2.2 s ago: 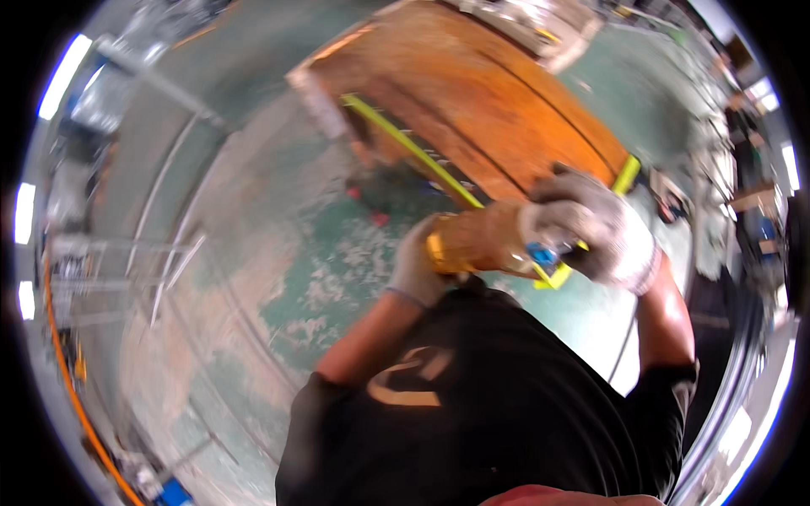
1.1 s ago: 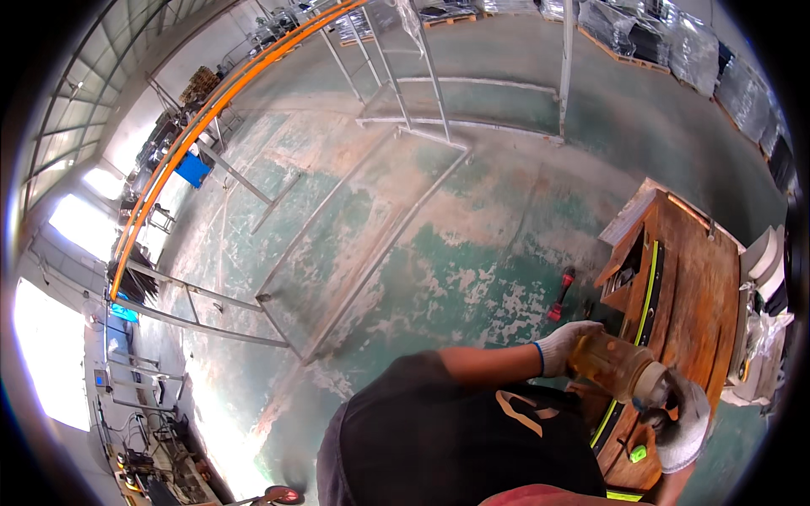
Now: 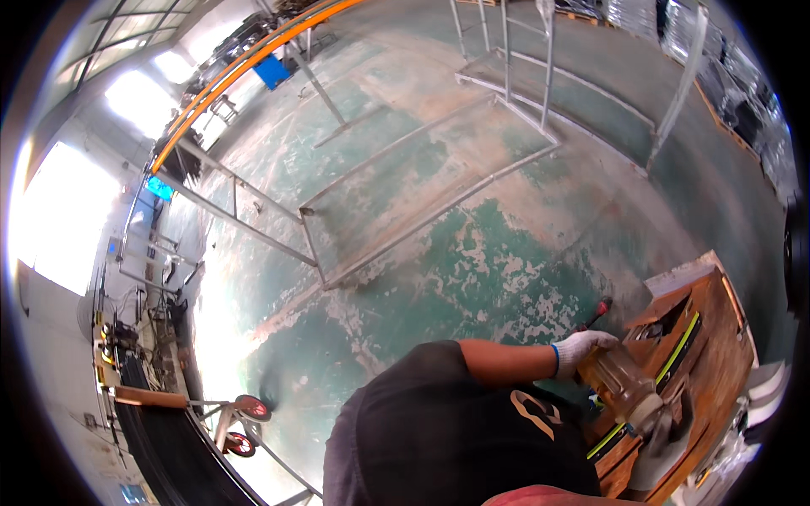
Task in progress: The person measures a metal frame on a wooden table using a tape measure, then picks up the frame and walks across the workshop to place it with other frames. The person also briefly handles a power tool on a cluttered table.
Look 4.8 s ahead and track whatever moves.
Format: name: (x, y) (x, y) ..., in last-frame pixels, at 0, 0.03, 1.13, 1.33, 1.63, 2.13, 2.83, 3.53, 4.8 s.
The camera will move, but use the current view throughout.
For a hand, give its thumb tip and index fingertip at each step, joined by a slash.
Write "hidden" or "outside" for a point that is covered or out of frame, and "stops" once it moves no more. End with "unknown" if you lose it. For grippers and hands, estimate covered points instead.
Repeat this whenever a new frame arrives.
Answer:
clear bottle of amber tea: (620, 382) (618, 388) (599, 392) (589, 386) (574, 379) (580, 391) hidden hidden hidden
green tape measure: (605, 505) (605, 505) (605, 505) (605, 505) (605, 505) (605, 505) (605, 505) (605, 505) outside
left hand: (612, 343)/(617, 347) (611, 343)/(616, 349) (597, 360)/(599, 374) (584, 361)/(582, 374) (533, 358)/(531, 359) (500, 377)/(501, 374) (517, 376)/(517, 374) (603, 455)/(606, 457) outside
right hand: (655, 424)/(675, 399) (648, 428)/(671, 400) (610, 413)/(608, 428) (605, 405)/(598, 410) (570, 387)/(568, 388) (570, 394)/(569, 395) (567, 387)/(563, 389) outside outside

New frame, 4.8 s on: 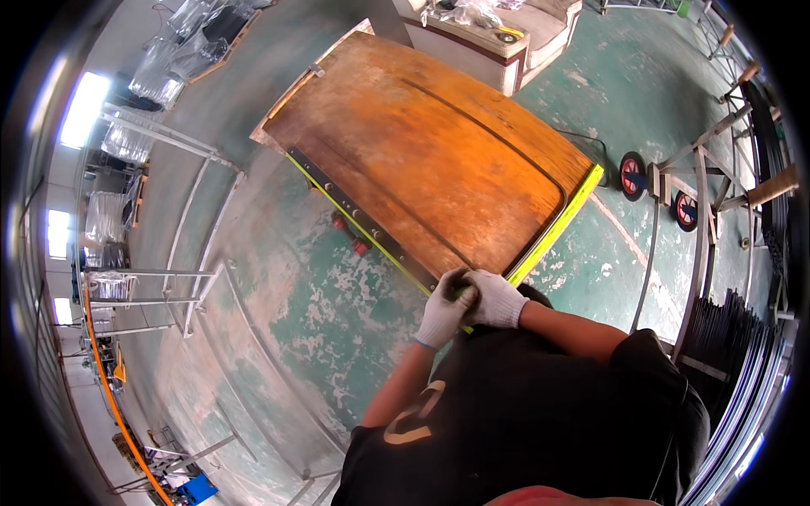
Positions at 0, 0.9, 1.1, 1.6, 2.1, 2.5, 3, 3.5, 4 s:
green tape measure: (458, 292) hidden hidden (551, 145) (559, 142) (560, 142) (560, 142) (558, 145) hidden
U-shaped metal rod frame: hidden hidden (562, 218) (562, 218) (562, 218) (562, 218) (559, 225) (572, 201) (618, 174)
left hand: (473, 289)/(464, 270) (522, 218)/(518, 213) (525, 194)/(521, 189) (543, 158)/(536, 155) (543, 160)/(539, 154) (544, 161)/(540, 155) (543, 162)/(541, 155) (546, 160)/(542, 154) (549, 175)/(543, 174)
right hand: (460, 320)/(460, 287) (557, 228)/(555, 216) (568, 228)/(566, 221) (586, 222)/(584, 222) (568, 220)/(565, 220) (569, 220)/(569, 217) (555, 228)/(553, 227) (576, 195)/(574, 200) (619, 146)/(613, 156)

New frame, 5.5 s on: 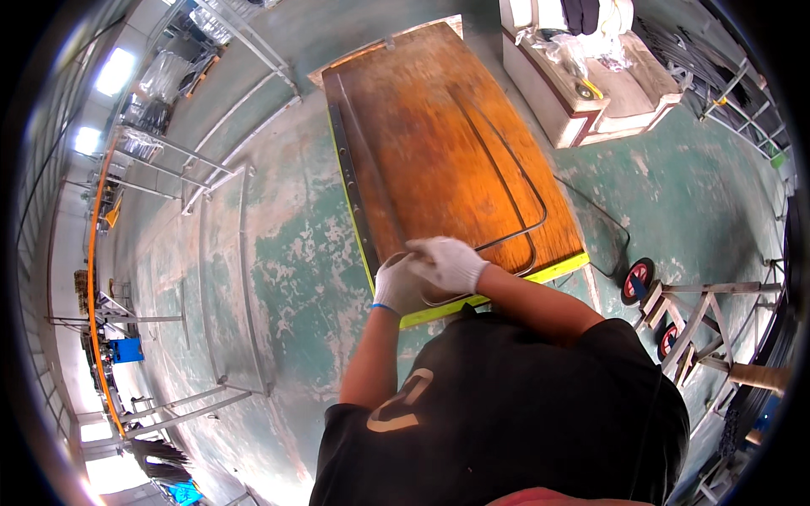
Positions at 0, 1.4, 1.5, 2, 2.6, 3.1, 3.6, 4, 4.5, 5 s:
green tape measure: hidden (416, 256) (408, 255) (402, 253) (431, 303) (426, 297) hidden hidden hidden hidden
U-shaped metal rod frame: (506, 280) (504, 290) (502, 286) (493, 296) (481, 284) (481, 284) (481, 287) (466, 289) (454, 289) (446, 298)
U-shaped metal rod frame: (496, 242) (479, 222) (476, 221) (475, 220) (485, 267) (484, 266) (507, 245) (499, 248) (496, 244) (500, 279)
left hand: (424, 265)/(424, 257) (416, 240)/(418, 244) (409, 236)/(409, 242) (403, 234)/(403, 240) (432, 285)/(434, 286) (425, 278)/(426, 283) (440, 303)/(431, 303) (414, 300)/(403, 305) (405, 291)/(394, 296) (409, 295)/(401, 296)
right hand: (419, 261)/(418, 243) (540, 218)/(541, 215) (544, 220)/(544, 217) (528, 228)/(532, 225) (554, 218)/(541, 219) (538, 226)/(538, 231) (546, 214)/(557, 209) (514, 253)/(523, 245) (493, 256)/(491, 244) (487, 282)/(483, 276)

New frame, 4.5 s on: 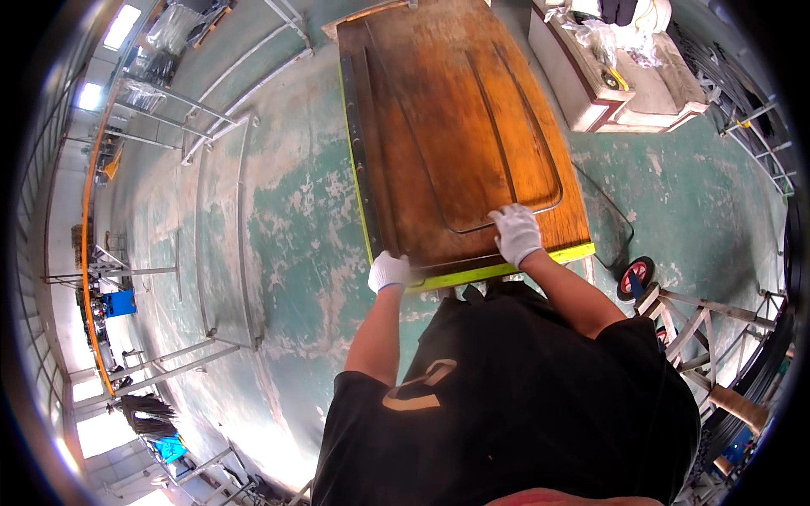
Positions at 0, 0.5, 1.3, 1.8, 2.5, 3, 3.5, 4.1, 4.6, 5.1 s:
green tape measure: hidden hidden hidden hidden (325, 326) (328, 360) (396, 273) (438, 218) (406, 301) (415, 302)
U-shaped metal rod frame: (456, 261) (446, 269) (454, 282) (455, 282) (386, 296) (392, 327) (488, 241) (497, 185) (498, 177) (498, 177)
U-shaped metal rod frame: (504, 220) (503, 256) (498, 261) (503, 263) (507, 243) (495, 254) (503, 253) (503, 253) (507, 253) (502, 260)
left hand: (404, 257)/(392, 260) (408, 261)/(399, 261) (402, 262)/(399, 263) (412, 269)/(411, 271) (323, 303)/(326, 301) (337, 324)/(342, 291) (419, 240)/(418, 234) (439, 200)/(437, 198) (398, 279)/(402, 278) (406, 280)/(415, 277)
right hand: (499, 233)/(499, 220) (490, 258)/(486, 251) (485, 273)/(485, 268) (488, 274)/(487, 267) (479, 252)/(488, 245) (411, 252)/(422, 247) (540, 176)/(542, 178) (541, 134)/(546, 139) (477, 270)/(476, 259) (480, 283)/(475, 267)

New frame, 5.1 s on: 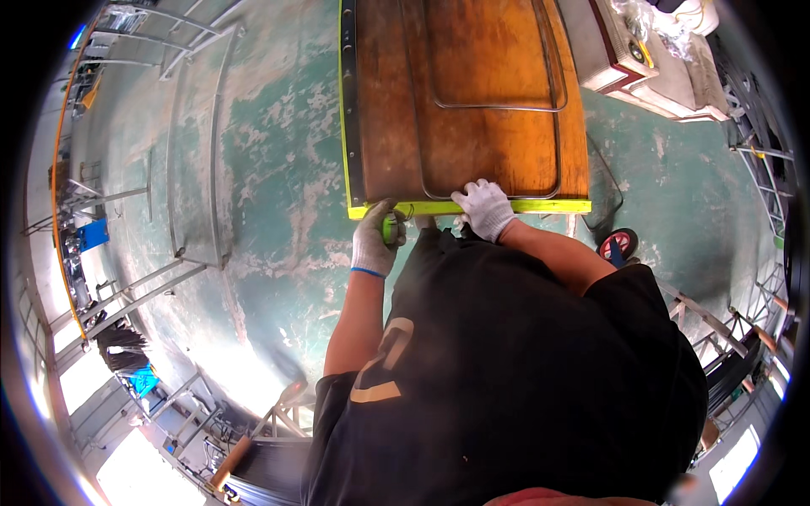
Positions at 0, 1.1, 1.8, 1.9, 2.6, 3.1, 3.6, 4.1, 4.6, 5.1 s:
green tape measure: (390, 229) (409, 207) (430, 198) (433, 198) (462, 197) (429, 266) (408, 308) (421, 241) (413, 209) (416, 212)
U-shaped metal rod frame: (491, 197) (514, 197) (514, 197) (514, 197) (514, 197) (514, 197) (514, 197) (492, 198) stops
left hand: (382, 203)/(392, 202) (421, 211)/(419, 190) (447, 209)/(442, 181) (454, 212)/(445, 180) (483, 192)/(460, 173) (418, 252)/(419, 255) (401, 286)/(404, 288) (414, 222)/(417, 226) (409, 181)/(413, 186) (412, 182)/(413, 188)
right hand: (462, 218)/(458, 200) (418, 203)/(418, 204) (451, 196)/(445, 180) (452, 199)/(448, 180) (471, 185)/(470, 181) outside (476, 96)/(480, 89) (483, 200)/(483, 197) stops

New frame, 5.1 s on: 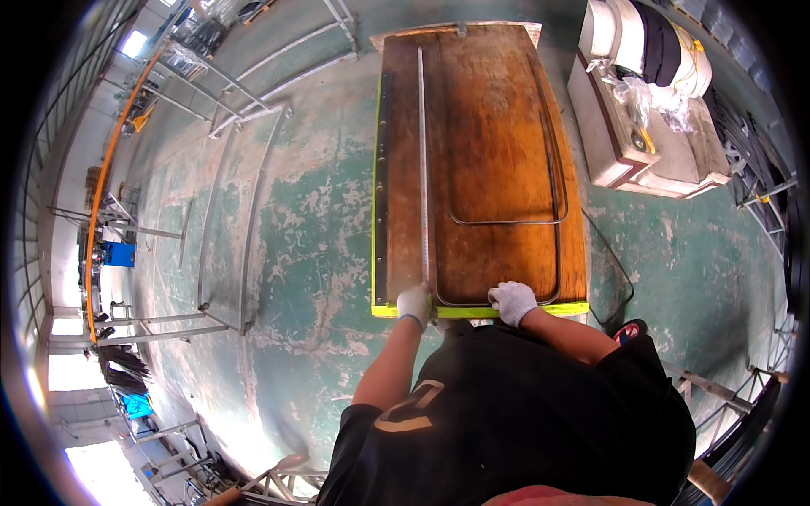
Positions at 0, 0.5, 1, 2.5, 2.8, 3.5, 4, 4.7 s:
green tape measure: (432, 313) (434, 315) (436, 318) (428, 354) (429, 357) (430, 361) (444, 360) (440, 361)
U-shaped metal rod frame: (495, 304) (496, 304) (491, 303) (512, 301) (517, 302) (498, 293) (485, 293) (482, 293)
left hand: (430, 285)/(431, 291) (431, 287)/(434, 294) (434, 296)/(437, 301) (432, 343)/(437, 347) (436, 325)/(439, 327) (432, 346)/(438, 346) (444, 338)/(450, 347) (441, 339)/(447, 348)

